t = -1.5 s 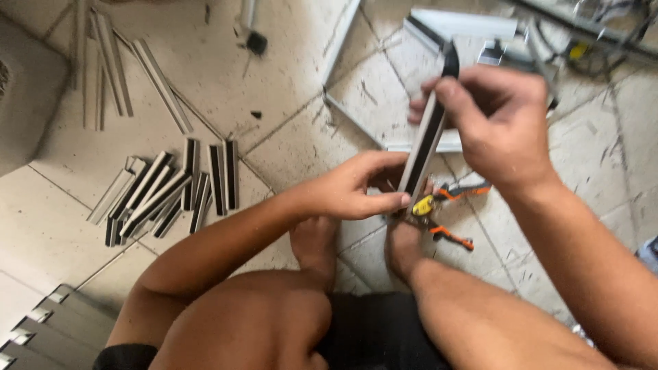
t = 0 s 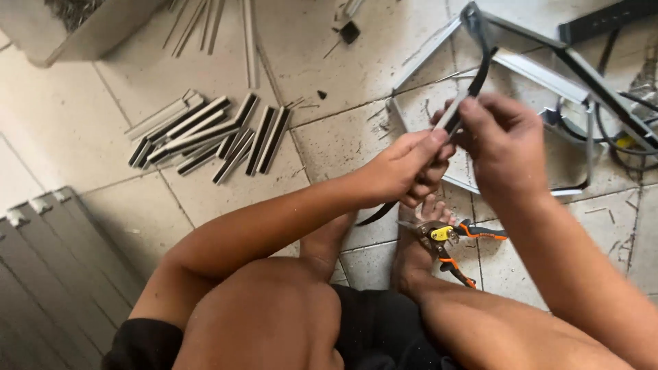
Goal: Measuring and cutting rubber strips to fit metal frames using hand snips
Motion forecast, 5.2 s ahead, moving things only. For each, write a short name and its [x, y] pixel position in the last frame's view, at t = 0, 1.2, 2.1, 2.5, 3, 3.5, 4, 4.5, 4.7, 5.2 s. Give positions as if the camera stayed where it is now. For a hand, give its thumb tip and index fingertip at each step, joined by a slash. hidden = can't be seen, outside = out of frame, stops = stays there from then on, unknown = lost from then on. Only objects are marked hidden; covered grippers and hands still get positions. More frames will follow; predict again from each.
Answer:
orange and yellow hand snips: [444, 236] [444, 236] [444, 236] [444, 236] [444, 236] [444, 236] [444, 236] [452, 238] [465, 204] [434, 174]
short aluminium channel piece: [437, 138] [411, 141] [403, 138] [405, 140] [405, 138] [405, 142] [373, 156] [367, 161] [366, 166] [338, 166]
long black rubber strip: [480, 74] [475, 64] [467, 72] [469, 65] [470, 61] [464, 66] [439, 91] [426, 96] [425, 92] [404, 85]
left hand: [440, 129]/[438, 158] [416, 137]/[415, 166] [410, 137]/[412, 163] [411, 138]/[410, 165] [411, 136]/[411, 164] [408, 138]/[406, 166] [389, 139]/[400, 145] [390, 153]/[391, 159] [390, 159]/[387, 164] [366, 160]/[366, 165]
right hand: [471, 104]/[458, 106] [459, 83]/[459, 85] [444, 93]/[439, 100] [442, 87]/[436, 94] [440, 84]/[435, 94] [443, 90]/[438, 97] [427, 178]/[427, 162] [470, 274]/[480, 230] [469, 237]/[481, 200] [444, 208]/[457, 164]

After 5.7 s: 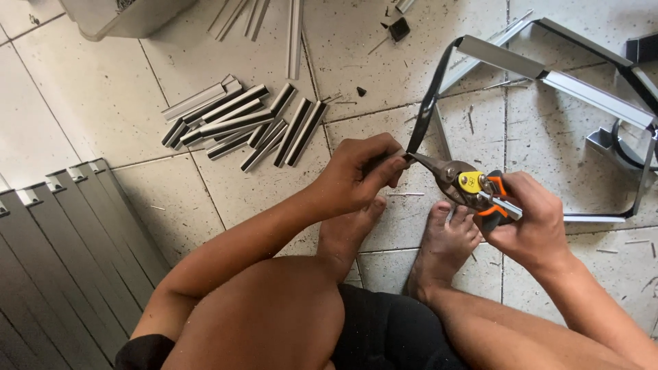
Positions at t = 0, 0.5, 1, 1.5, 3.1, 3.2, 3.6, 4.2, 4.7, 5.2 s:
orange and yellow hand snips: [471, 185] [481, 181] [437, 232] stops
short aluminium channel piece: [379, 164] [369, 154] [286, 105] [253, 121] stops
short aluminium channel piece: [501, 58] [501, 58] [501, 58] [469, 90] outside [461, 22] [444, 122] [414, 166] [403, 170] [413, 174]
short aluminium channel piece: [597, 100] [597, 100] [597, 100] [534, 155] hidden hidden outside [487, 76] [462, 77] [474, 80]
long black rubber strip: [429, 98] [402, 10] [402, 10] [371, 14] [368, 27] [394, 72] [407, 150] [430, 141] [423, 127] [451, 111]
left hand: [400, 166]/[398, 172] [385, 158]/[389, 144] [281, 107]/[290, 100] [425, 145]/[441, 114] [405, 79]/[399, 37] [388, 117]/[381, 101] [404, 162]/[402, 181] [418, 164]/[406, 187] [420, 150]/[415, 174] [433, 136]/[430, 162]
right hand: [481, 214]/[493, 184] [480, 220]/[497, 190] [487, 239]/[501, 192] [538, 158]/[542, 148] unknown

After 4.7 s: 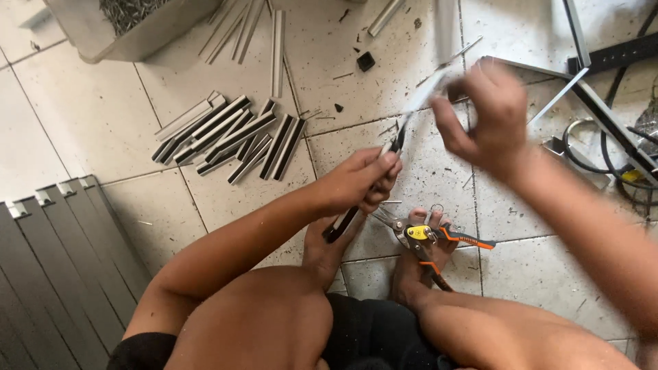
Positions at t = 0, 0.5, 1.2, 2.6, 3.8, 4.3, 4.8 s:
short aluminium channel piece: [378, 173] [393, 174] [387, 179] stops
short aluminium channel piece: [427, 92] [433, 98] [441, 107] stops
long black rubber strip: [399, 139] [422, 125] [408, 132] [421, 117] [421, 126] stops
left hand: [395, 157]/[392, 179] [406, 145]/[405, 168] [404, 143]/[405, 167] [410, 145]/[408, 168] [403, 142]/[404, 166] [401, 142]/[398, 168] [402, 137]/[396, 168]
right hand: [420, 115]/[430, 104] [439, 87]/[436, 94] [416, 132]/[410, 145] [408, 129]/[406, 132] [413, 125]/[413, 139] [415, 126]/[416, 146] [416, 122]/[417, 146]

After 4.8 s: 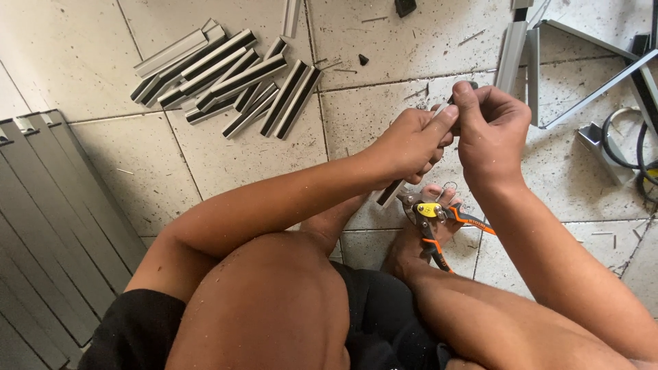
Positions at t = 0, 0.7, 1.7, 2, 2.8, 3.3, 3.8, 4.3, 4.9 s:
orange and yellow hand snips: [429, 214] [429, 214] [464, 170] [464, 169] [465, 177] [478, 176] [509, 212] [568, 237] [568, 237]
short aluminium channel piece: [415, 152] [388, 151] [381, 144] [381, 143] [382, 153] [380, 155] [303, 87] [290, 57] [290, 57]
short aluminium channel piece: [510, 60] [510, 60] [510, 60] [510, 60] [510, 60] [510, 60] [510, 60] [480, 145] [472, 138]
long black rubber strip: [468, 87] [455, 93] [448, 104] [448, 106] [437, 125] [427, 138] [427, 138] [397, 153] [390, 181]
left hand: [449, 103]/[437, 142] [418, 123]/[424, 129] [403, 124]/[404, 147] [403, 133]/[403, 150] [404, 150]/[400, 167] [393, 150]/[411, 140] [336, 102]/[345, 82] [405, 93]/[398, 60] [440, 118]/[446, 130]
right hand: [462, 82]/[455, 112] [451, 274]/[482, 216] [461, 220]/[481, 181] [474, 222]/[488, 177] [473, 219]/[491, 189] [475, 219]/[498, 197] [504, 233]/[548, 200] [444, 118]/[459, 92] [477, 81]/[453, 84]

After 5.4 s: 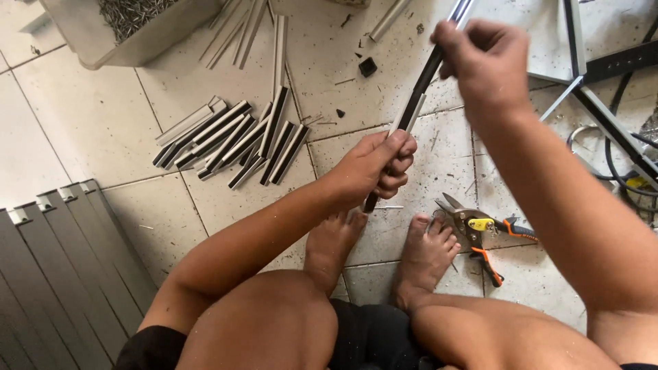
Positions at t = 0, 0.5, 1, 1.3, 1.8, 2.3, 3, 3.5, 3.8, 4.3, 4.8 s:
short aluminium channel piece: [398, 139] [399, 144] [408, 149] [387, 144] [396, 147] [394, 153] [399, 152] [390, 154] stops
long black rubber strip: [428, 72] [435, 66] [444, 64] [402, 63] [402, 78] [394, 82] [401, 66] [394, 70] [389, 77] [393, 79] [397, 75]
left hand: [403, 133]/[402, 158] [405, 141]/[405, 165] [406, 141]/[407, 165] [397, 137]/[398, 158] [401, 137]/[404, 157] [395, 137]/[402, 161] [402, 149]/[405, 170] [396, 148]/[400, 169] [395, 143]/[403, 174] [393, 143]/[392, 185] [389, 134]/[386, 181]
right hand: [438, 33]/[435, 48] [450, 1]/[451, 14] [453, 5]/[449, 17] [418, 75]/[411, 90] [415, 72]/[411, 81] [409, 102]/[406, 108] [415, 82]/[410, 88] [403, 103]/[398, 109] [399, 116]/[400, 115] [402, 117]/[397, 116] [404, 112]/[398, 113]

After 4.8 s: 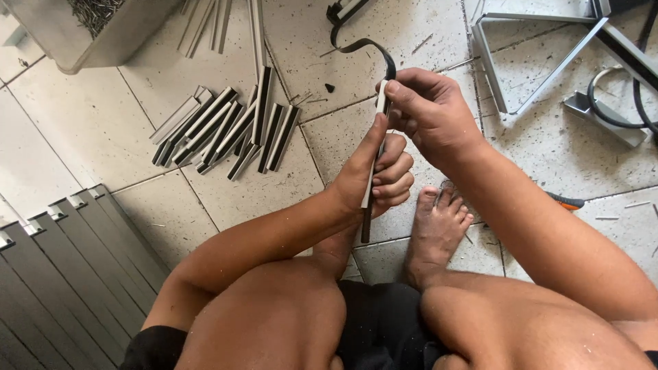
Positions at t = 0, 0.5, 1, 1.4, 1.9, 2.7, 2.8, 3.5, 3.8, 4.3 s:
short aluminium channel piece: [375, 145] [373, 146] [377, 146] [371, 148] [381, 142] [386, 136] [399, 139] [392, 147] stops
long black rubber strip: [372, 44] [372, 48] [372, 47] [368, 46] [373, 42] [385, 38] [409, 25] [399, 32] [400, 37] [393, 38]
left hand: [372, 115]/[373, 169] [371, 114]/[372, 168] [378, 123]/[383, 178] [361, 120]/[381, 182] [388, 138]/[381, 187] [378, 107]/[389, 154] [387, 121]/[393, 165] [381, 120]/[392, 164] stops
right hand: [392, 84]/[386, 85] [389, 92]/[385, 91] [388, 91]/[386, 93] [385, 94]/[384, 92] [394, 84]/[389, 79] [399, 78]/[395, 78] [415, 57]/[410, 58] [407, 86]/[408, 87] [410, 79]/[408, 78] [408, 93]/[414, 93]

